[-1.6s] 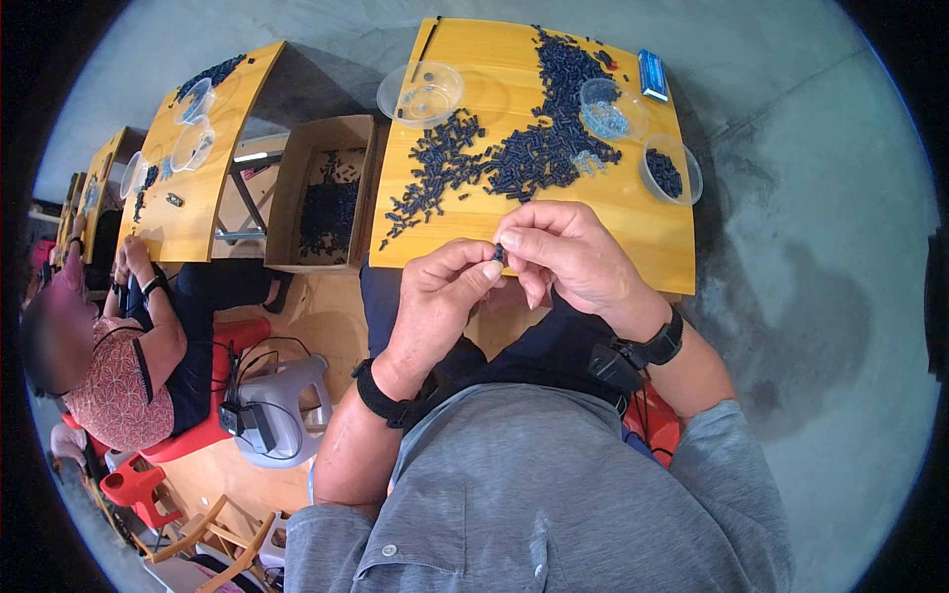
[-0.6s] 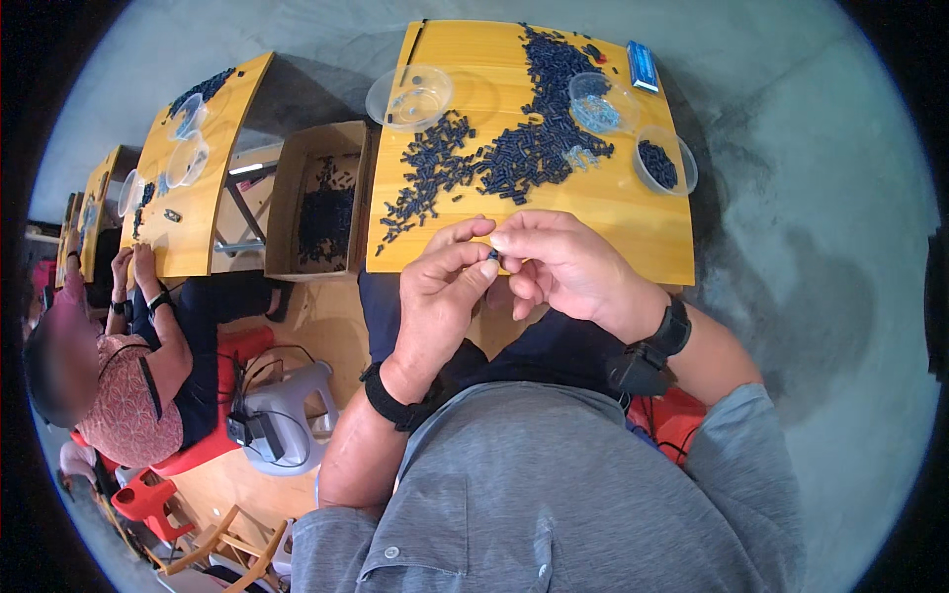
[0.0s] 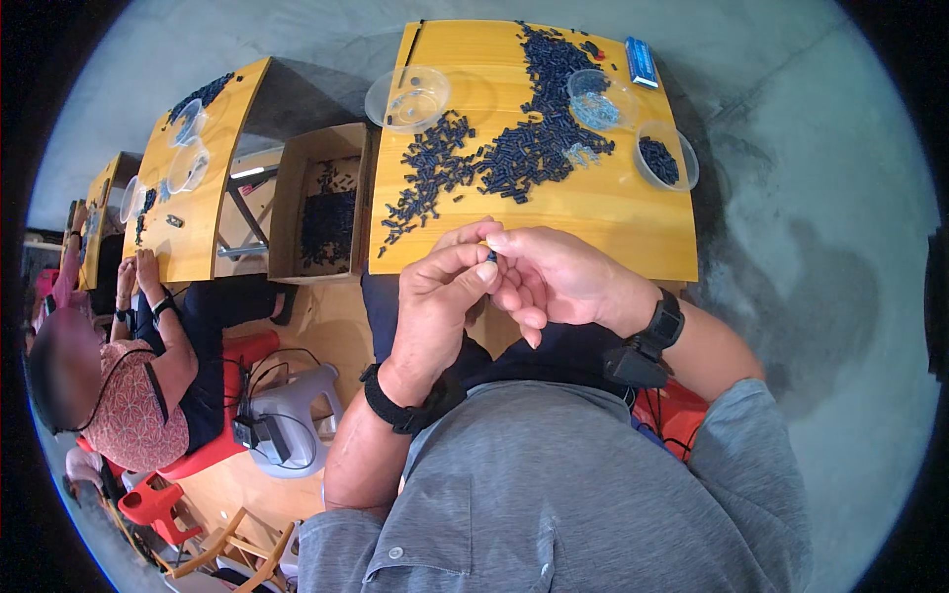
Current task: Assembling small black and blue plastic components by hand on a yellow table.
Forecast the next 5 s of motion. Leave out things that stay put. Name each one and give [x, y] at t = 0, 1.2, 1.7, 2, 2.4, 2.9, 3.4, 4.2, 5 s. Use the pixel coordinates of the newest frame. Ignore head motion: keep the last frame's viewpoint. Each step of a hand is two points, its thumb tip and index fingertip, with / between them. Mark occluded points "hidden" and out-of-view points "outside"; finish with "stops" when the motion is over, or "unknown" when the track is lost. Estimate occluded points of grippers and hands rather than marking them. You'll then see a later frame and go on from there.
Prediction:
small black plastic component: [491, 256] [488, 270] [494, 277] [490, 279] [484, 281] hidden hidden hidden hidden
left hand: [488, 265]/[498, 257] [485, 278]/[498, 268] [495, 284]/[509, 288] [488, 290]/[505, 279] [482, 290]/[496, 284] [476, 297]/[477, 283] [454, 292]/[456, 286] [433, 289]/[439, 279] [465, 272]/[465, 252]
right hand: [498, 231]/[494, 283] [493, 243]/[498, 298] [495, 247]/[510, 305] [488, 260]/[507, 309] [490, 257]/[495, 310] [634, 171]/[639, 193] [615, 164]/[617, 166] [513, 197]/[512, 195] [517, 221]/[510, 220]

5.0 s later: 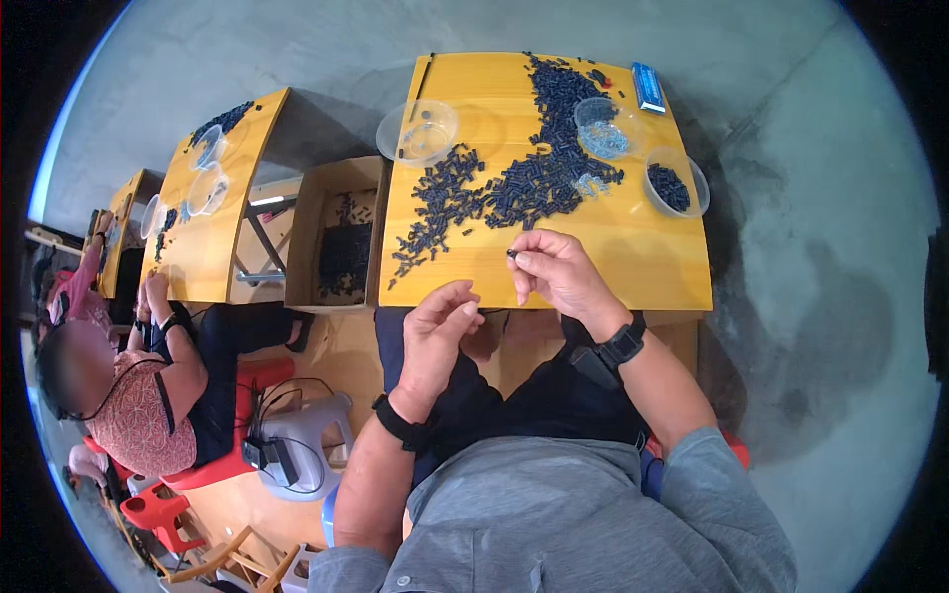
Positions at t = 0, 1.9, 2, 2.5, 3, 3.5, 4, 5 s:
small black plastic shell: [512, 254] hidden hidden [484, 310] [488, 317] [488, 317] [490, 315] [501, 327]
left hand: [470, 306]/[472, 286] [477, 324]/[485, 320] [478, 321]/[487, 319] [484, 319]/[490, 311] [488, 326]/[491, 312] [487, 326]/[491, 315] [487, 323]/[495, 314] [501, 337]/[507, 332]
right hand: [522, 253]/[515, 253] [595, 201]/[598, 203] [600, 202]/[602, 202] [554, 241]/[548, 242] [499, 303]/[494, 305] [500, 314]/[495, 313] [503, 313]/[496, 307] [524, 319]/[514, 314]

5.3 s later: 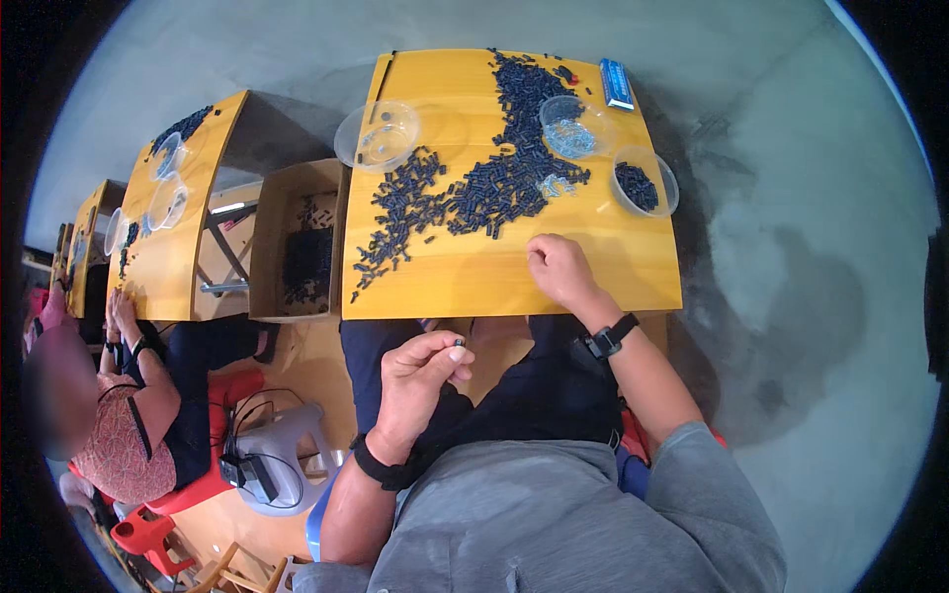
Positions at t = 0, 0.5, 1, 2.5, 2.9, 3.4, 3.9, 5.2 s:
small black plastic shell: [460, 342] [464, 341] [465, 343] [507, 305] [505, 298] [503, 289] [489, 292] [474, 309]
left hand: [460, 349]/[466, 344] [464, 348]/[468, 344] [463, 350]/[467, 345] [508, 312]/[511, 315] [510, 292]/[511, 293] [504, 294]/[506, 291] [490, 296]/[492, 292] [471, 318]/[478, 308]
right hand: [534, 253]/[532, 253] [537, 228]/[535, 229] [520, 225]/[519, 223] [516, 227]/[515, 225] [521, 229]/[524, 227] [536, 221]/[534, 214] [531, 244]/[533, 244] [491, 301]/[487, 298]

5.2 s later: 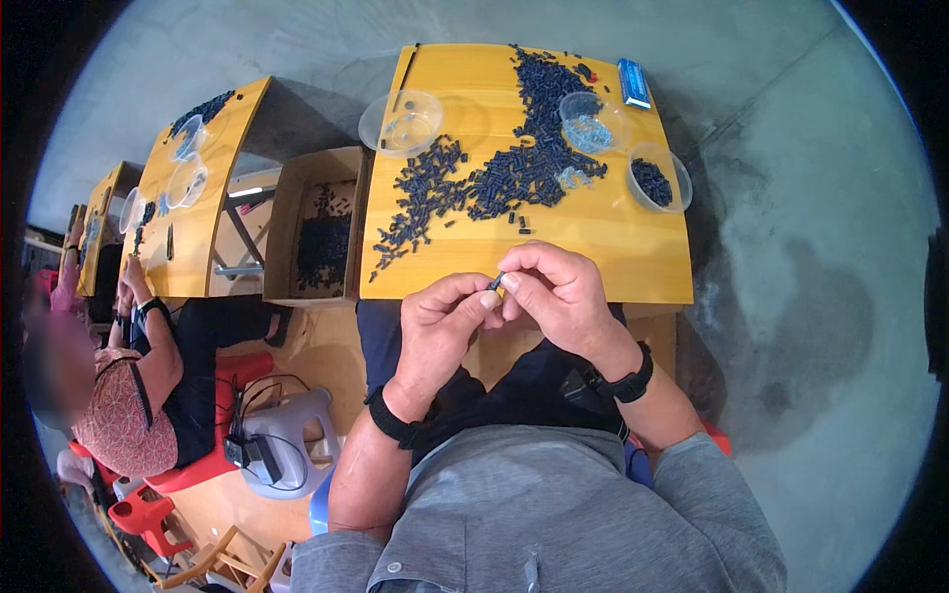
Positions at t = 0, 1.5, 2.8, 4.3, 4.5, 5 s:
left hand: [489, 296]/[497, 286] [484, 286]/[495, 285] [503, 308]/[512, 301] [499, 326]/[511, 310] [505, 317]/[509, 290] [470, 310]/[471, 304]
right hand: [510, 279]/[506, 275] [499, 268]/[490, 277] [502, 273]/[519, 330] [498, 290]/[497, 331] [591, 227]/[589, 262] [590, 200]/[593, 201]

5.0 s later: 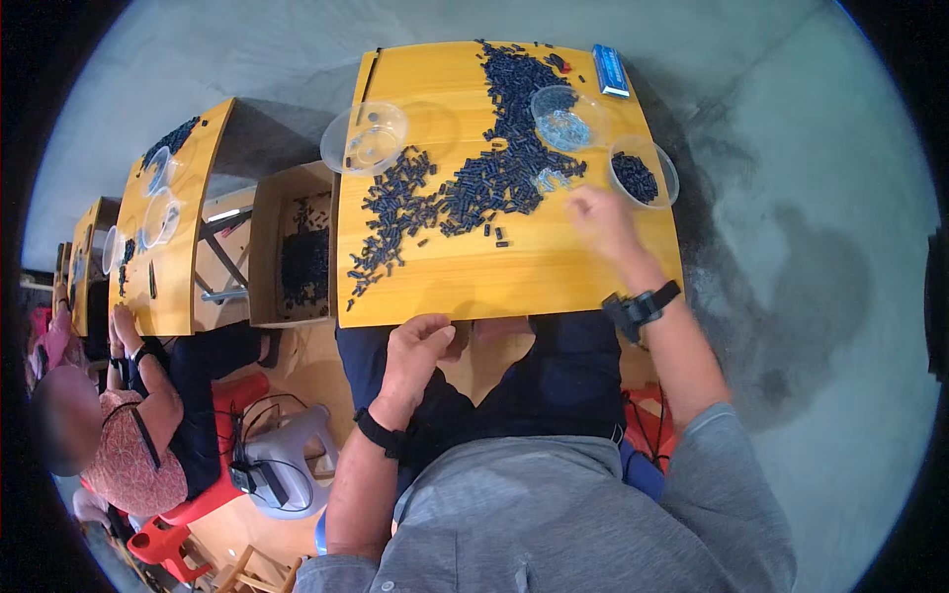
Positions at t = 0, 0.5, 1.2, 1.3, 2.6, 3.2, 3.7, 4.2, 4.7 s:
small black plastic shell: [501, 245] [503, 242] [476, 285] [472, 289] [467, 329] [467, 327] [467, 325] [453, 328] [454, 338]
tiny light blue insert: hidden hidden hidden hidden hidden hidden hidden [502, 241] [501, 267]
left hand: [453, 330]/[455, 323] [453, 328]/[454, 322] [461, 315]/[461, 296] [462, 315]/[462, 295] [460, 337]/[467, 339] [465, 339]/[470, 338] [463, 332]/[469, 329] [453, 332]/[460, 328] [451, 335]/[459, 326]
right hand: [572, 204]/[575, 204] [509, 245]/[512, 239] [489, 284]/[483, 284] [487, 287]/[481, 288] [572, 192]/[575, 193] [564, 208]/[563, 209] [547, 223]/[544, 222] [522, 243]/[513, 237] [520, 261]/[505, 259]

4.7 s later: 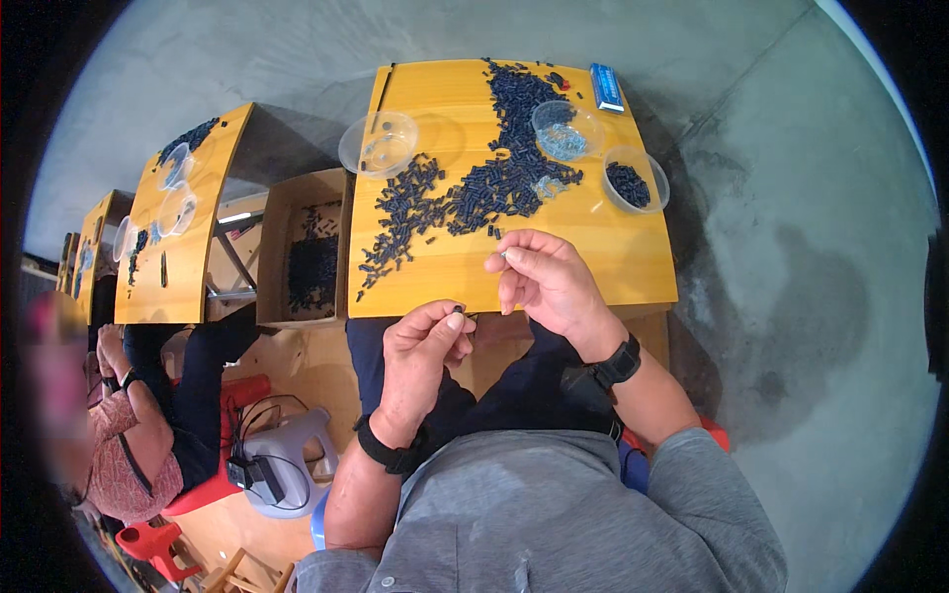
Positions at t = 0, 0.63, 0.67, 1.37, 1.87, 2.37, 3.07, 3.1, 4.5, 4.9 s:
small black plastic shell: [458, 310] [469, 319] [469, 319] [471, 324] [468, 319] [472, 325] [478, 333] [477, 333] [456, 306] [456, 306]
tiny light blue insert: [501, 254] [473, 317] [473, 317] hidden hidden hidden hidden hidden hidden hidden
left hand: [454, 317]/[462, 309] [461, 327]/[470, 318] [461, 328]/[471, 318] [473, 335]/[481, 326] [468, 331]/[475, 322] [473, 333]/[482, 332] [475, 339]/[481, 338] [475, 339]/[480, 338] [451, 315]/[459, 307] [451, 314]/[459, 309]
right hand: [518, 248]/[505, 246] [489, 309]/[479, 312] [488, 310]/[478, 313] [487, 319]/[480, 325] [482, 320]/[477, 318] [485, 330]/[476, 327] [469, 249]/[469, 252] [465, 248]/[465, 250] [480, 256]/[472, 257] [474, 269]/[462, 266]

